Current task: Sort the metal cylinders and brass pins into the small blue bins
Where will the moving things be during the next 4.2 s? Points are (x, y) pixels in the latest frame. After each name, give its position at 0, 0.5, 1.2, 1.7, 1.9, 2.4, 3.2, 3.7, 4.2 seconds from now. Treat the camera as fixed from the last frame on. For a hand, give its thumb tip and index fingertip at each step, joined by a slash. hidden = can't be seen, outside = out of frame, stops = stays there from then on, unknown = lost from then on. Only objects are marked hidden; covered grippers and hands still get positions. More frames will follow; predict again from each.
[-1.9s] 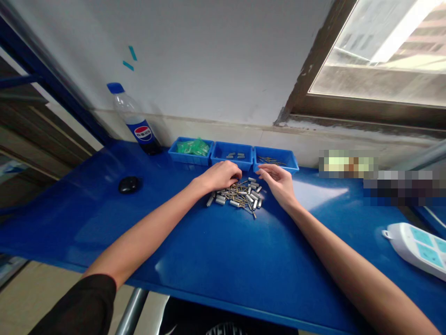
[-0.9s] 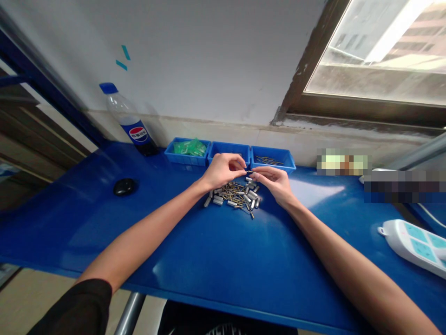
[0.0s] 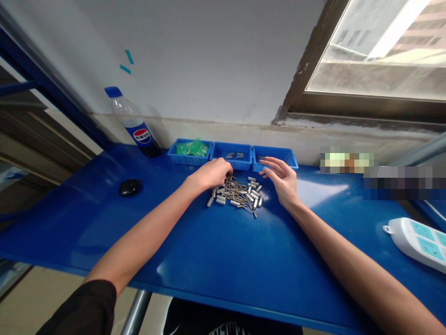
left hand: (223, 176)/(233, 177) (233, 178)/(244, 180) (247, 175)/(248, 173) (255, 179)/(249, 176) (254, 180)/(249, 176) (237, 178)/(242, 179) (249, 171)/(249, 169) (249, 172)/(250, 172) (233, 182)/(238, 180)
right hand: (265, 168)/(265, 159) (264, 168)/(263, 163) (263, 169)/(261, 166) (255, 178)/(253, 174) (255, 178)/(254, 174) (265, 168)/(266, 160) (256, 176)/(254, 170) (257, 174)/(254, 171) (269, 170)/(271, 152)

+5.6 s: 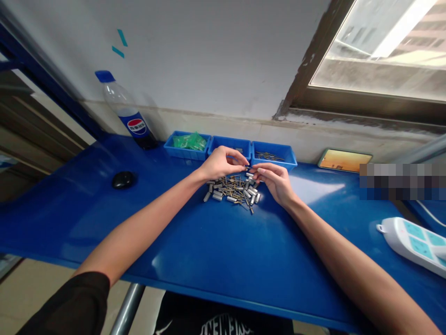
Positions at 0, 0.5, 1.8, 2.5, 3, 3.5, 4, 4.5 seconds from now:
left hand: (247, 169)/(248, 166) (232, 177)/(241, 175) (246, 171)/(247, 163) (233, 175)/(238, 177) (244, 165)/(247, 164) (245, 169)/(248, 165) (232, 175)/(236, 178) (244, 170)/(247, 166)
right hand: (258, 171)/(254, 167) (269, 168)/(265, 152) (258, 172)/(251, 168) (266, 168)/(264, 153) (256, 171)/(253, 163) (257, 171)/(253, 168) (266, 167)/(264, 155) (261, 167)/(258, 161)

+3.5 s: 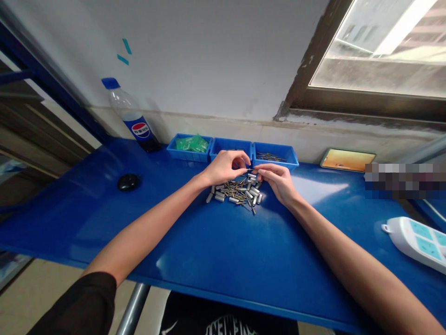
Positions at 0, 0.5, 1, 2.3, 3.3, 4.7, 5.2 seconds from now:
left hand: (247, 170)/(250, 166) (234, 175)/(237, 178) (246, 171)/(248, 167) (238, 177)/(243, 177) (247, 168)/(251, 165) (229, 179)/(238, 181) (241, 170)/(252, 169)
right hand: (258, 172)/(255, 168) (267, 167)/(266, 155) (263, 167)/(259, 162) (268, 166)/(266, 153) (258, 171)/(254, 169) (269, 169)/(264, 155) (267, 169)/(264, 158)

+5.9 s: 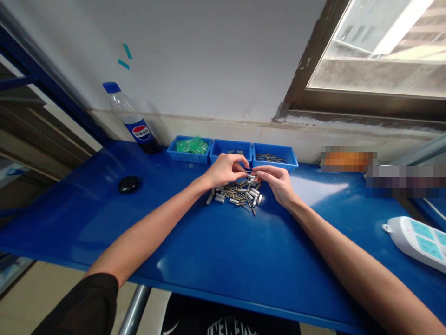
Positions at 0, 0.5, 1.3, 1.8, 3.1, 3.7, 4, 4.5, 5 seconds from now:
silver metal cylinder: hidden hidden (251, 170) (251, 172) (242, 170) (242, 163) hidden hidden hidden
left hand: (248, 176)/(250, 171) (229, 176)/(233, 174) (251, 169)/(250, 167) (251, 173)/(250, 169) (240, 169)/(245, 168) (241, 164)/(244, 162) (234, 155)/(239, 149) (211, 185)/(221, 177) (224, 179)/(235, 172)
right hand: (256, 174)/(253, 170) (273, 167)/(271, 155) (258, 171)/(255, 164) (254, 175)/(253, 171) stops

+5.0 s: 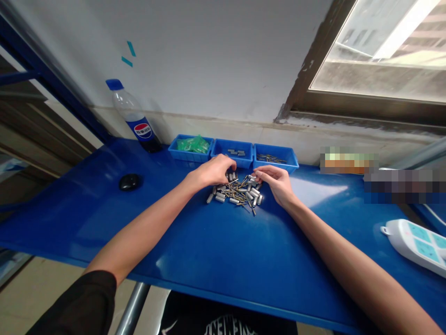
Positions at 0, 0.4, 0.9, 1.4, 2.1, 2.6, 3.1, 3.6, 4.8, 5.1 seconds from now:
silver metal cylinder: hidden hidden (235, 169) (243, 159) hidden hidden hidden hidden hidden hidden
silver metal cylinder: hidden hidden hidden hidden hidden hidden (241, 174) (246, 176) (248, 173) (250, 172)
left hand: (224, 178)/(235, 172) (223, 176)/(228, 173) (232, 172)/(239, 171) (243, 161)/(244, 160) (221, 181)/(229, 175) (222, 179)/(231, 175) (240, 175)/(249, 168) (246, 178)/(254, 168) (249, 172)/(250, 170) (251, 174)/(251, 172)

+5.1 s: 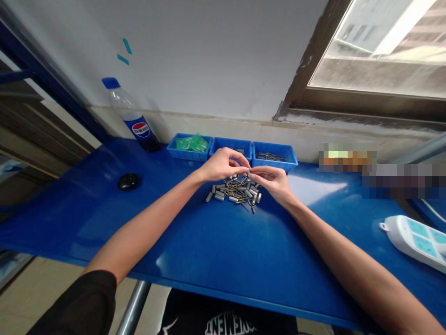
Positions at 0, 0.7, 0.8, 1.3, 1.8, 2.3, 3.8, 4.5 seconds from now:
silver metal cylinder: (249, 170) (236, 145) hidden hidden hidden hidden hidden hidden
silver metal cylinder: hidden (206, 176) (206, 176) (225, 174) (246, 171) (238, 153) hidden hidden
left hand: (250, 172)/(250, 170) (235, 153)/(239, 141) (233, 154)/(238, 149) (210, 179)/(220, 179) (245, 173)/(249, 171) (237, 156)/(239, 154) (237, 157)/(241, 155) (232, 175)/(237, 174)
right hand: (250, 177)/(248, 172) (252, 174)/(250, 169) (252, 173)/(250, 169) (254, 172)/(252, 170) (250, 175)/(249, 170) (260, 168)/(257, 166) (251, 172)/(248, 170) (253, 172)/(250, 170)

